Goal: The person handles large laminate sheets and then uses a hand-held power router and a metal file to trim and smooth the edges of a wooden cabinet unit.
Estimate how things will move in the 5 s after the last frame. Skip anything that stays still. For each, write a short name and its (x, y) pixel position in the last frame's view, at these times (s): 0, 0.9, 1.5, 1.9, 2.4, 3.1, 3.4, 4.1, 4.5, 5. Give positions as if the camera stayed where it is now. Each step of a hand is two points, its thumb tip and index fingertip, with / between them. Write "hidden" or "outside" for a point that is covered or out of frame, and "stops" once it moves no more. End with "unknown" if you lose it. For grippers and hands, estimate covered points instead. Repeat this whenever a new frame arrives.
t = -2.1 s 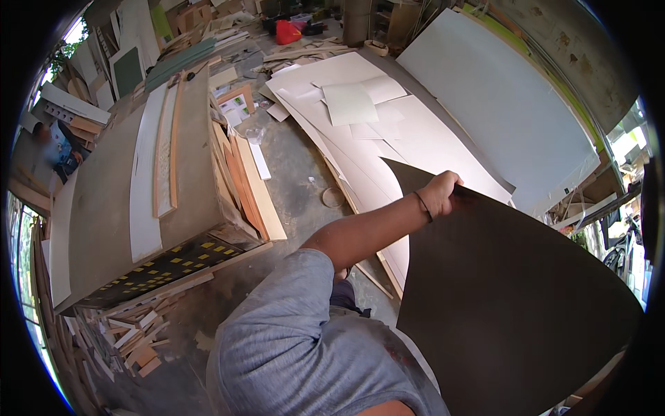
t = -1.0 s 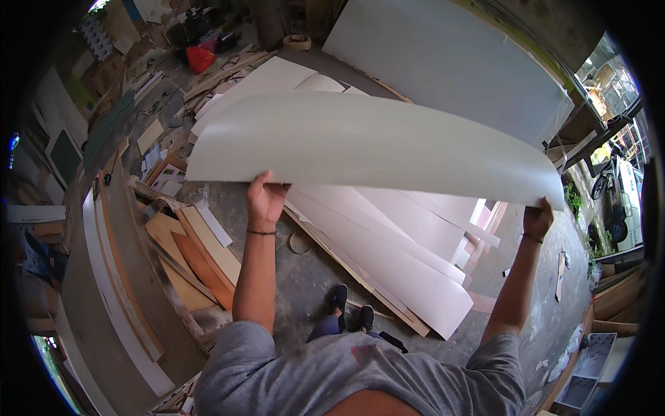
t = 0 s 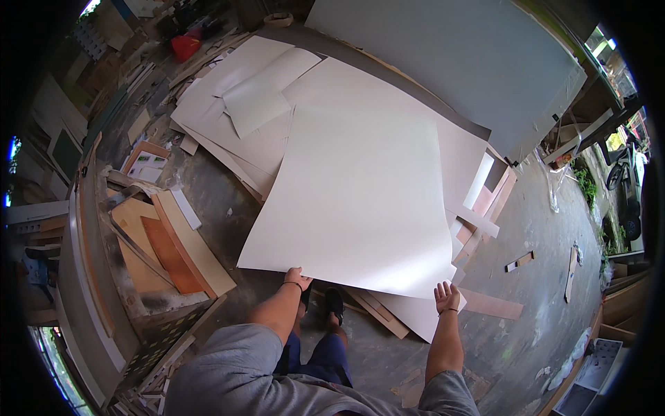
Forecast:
left hand: (299, 266)/(303, 263) (280, 349)/(281, 347) outside/(399, 411) outside outside outside outside outside outside outside
right hand: (452, 285)/(449, 284) (394, 296)/(392, 294) (334, 356)/(335, 357) (292, 392)/(292, 390) outside outside outside outside outside outside

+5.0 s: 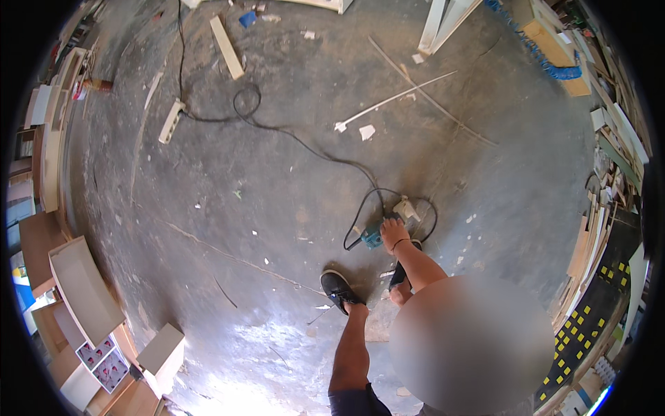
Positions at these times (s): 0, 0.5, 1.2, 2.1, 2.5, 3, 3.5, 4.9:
right hand: (386, 237)/(384, 226) (385, 252)/(379, 230) outside unknown

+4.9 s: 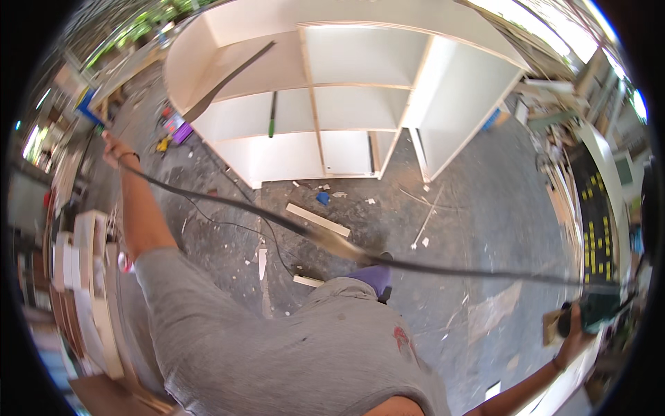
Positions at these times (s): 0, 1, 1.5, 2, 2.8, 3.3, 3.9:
teal hand-held power router: (587, 314) (568, 217) (580, 183) (570, 105) (506, 10) (470, 10) (460, 16)
black power cord: (332, 244) (464, 152) (569, 194) (527, 118) (505, 76) (470, 40) (465, 20)
white power strip: (309, 281) (347, 210) (380, 147) (401, 186) hidden hidden hidden
right hand: (578, 308)/(590, 301) (567, 208)/(564, 210) (578, 178)/(579, 178) (570, 102)/(567, 99) (510, 12)/(500, 3) (474, 19)/(464, 9) (462, 24)/(452, 16)

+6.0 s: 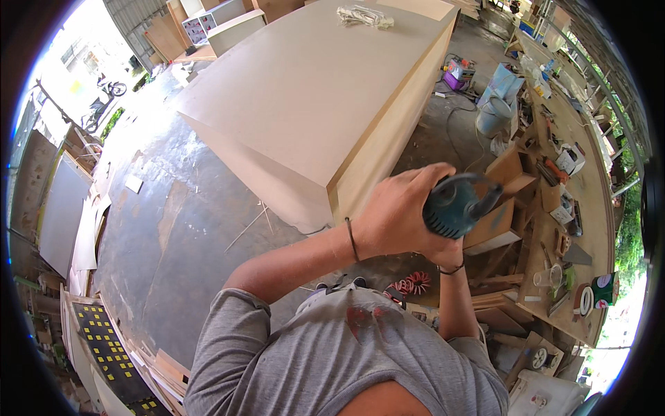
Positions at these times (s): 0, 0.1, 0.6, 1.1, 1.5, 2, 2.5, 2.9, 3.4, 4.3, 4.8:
teal hand-held power router: (453, 206) (466, 202) (442, 89) (388, 76) (385, 74) (378, 86) (377, 96) (364, 108) (380, 122) (437, 123) (474, 103)
black power cord: (473, 179) (489, 167) (299, 122) (319, 167) (322, 169) (311, 175) (305, 183) (295, 185) (282, 172) (346, 183) (391, 157)
left hand: (446, 248)/(447, 172) (462, 241)/(463, 159) (255, 122)/(314, 124) (340, 138)/(351, 110) (346, 138)/(362, 123) (328, 152)/(351, 139) (316, 172)/(342, 154) (309, 187)/(333, 163) (299, 187)/(327, 151) (343, 156)/(348, 127) (374, 177)/(376, 155)
right hand: (412, 238)/(434, 192) (420, 226)/(447, 182) (398, 122)/(420, 85) (355, 104)/(380, 72) (352, 99)/(380, 68) (339, 116)/(371, 81) (332, 131)/(369, 93) (320, 148)/(356, 102) (330, 164)/(378, 107) (397, 141)/(430, 109) (472, 92)/(465, 88)

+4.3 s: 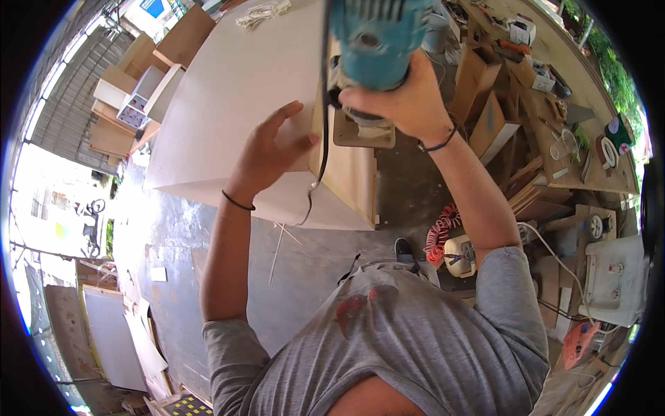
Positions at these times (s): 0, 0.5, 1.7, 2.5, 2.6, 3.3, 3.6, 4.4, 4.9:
teal hand-held power router: (372, 57) (398, 23) (317, 47) (317, 37) (313, 42) (297, 82) (295, 87) (405, 61) (399, 70)
black power cord: (324, 156) (355, 113) (264, 112) (297, 90) (295, 97) (281, 144) (278, 145) (295, 110) (306, 107)
left hand: (311, 136)/(302, 109) (349, 138)/(340, 118) (274, 114)/(275, 116) (312, 118)/(311, 113) (310, 123)/(310, 116) (296, 166)/(298, 150) (294, 170)/(297, 156) (316, 143)/(294, 134) (305, 135)/(298, 134)
right hand: (346, 93)/(359, 49) (390, 14)/(383, 15) (299, 84)/(311, 48) (303, 73)/(311, 47) (299, 85)/(304, 55) (280, 134)/(290, 87) (280, 142)/(288, 91) (367, 106)/(392, 53) (368, 111)/(386, 60)

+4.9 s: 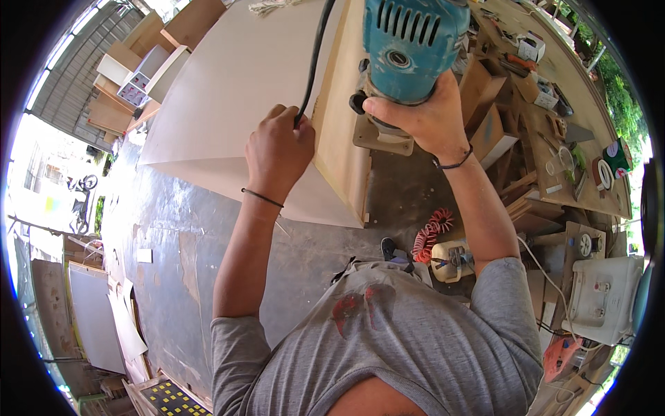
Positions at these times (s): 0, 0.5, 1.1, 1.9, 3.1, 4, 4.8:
teal hand-held power router: (403, 68) (313, 62) (293, 65) (304, 40) (316, 18) (330, 8) outside
black power cord: (308, 96) (262, 118) (268, 124) (275, 91) (244, 139) (141, 85) (251, 50)
left hand: (304, 124)/(296, 123) (286, 132)/(277, 128) (300, 137)/(288, 132) (308, 111)/(296, 95) (261, 194)/(250, 191) (92, 155)/(83, 160) (247, 88)/(235, 71)
right hand: (370, 104)/(391, 57) (294, 103)/(302, 65) (277, 112)/(287, 63) (284, 70)/(295, 35) (301, 42)/(314, 13) (311, 36)/(323, 11) (308, 16)/outside

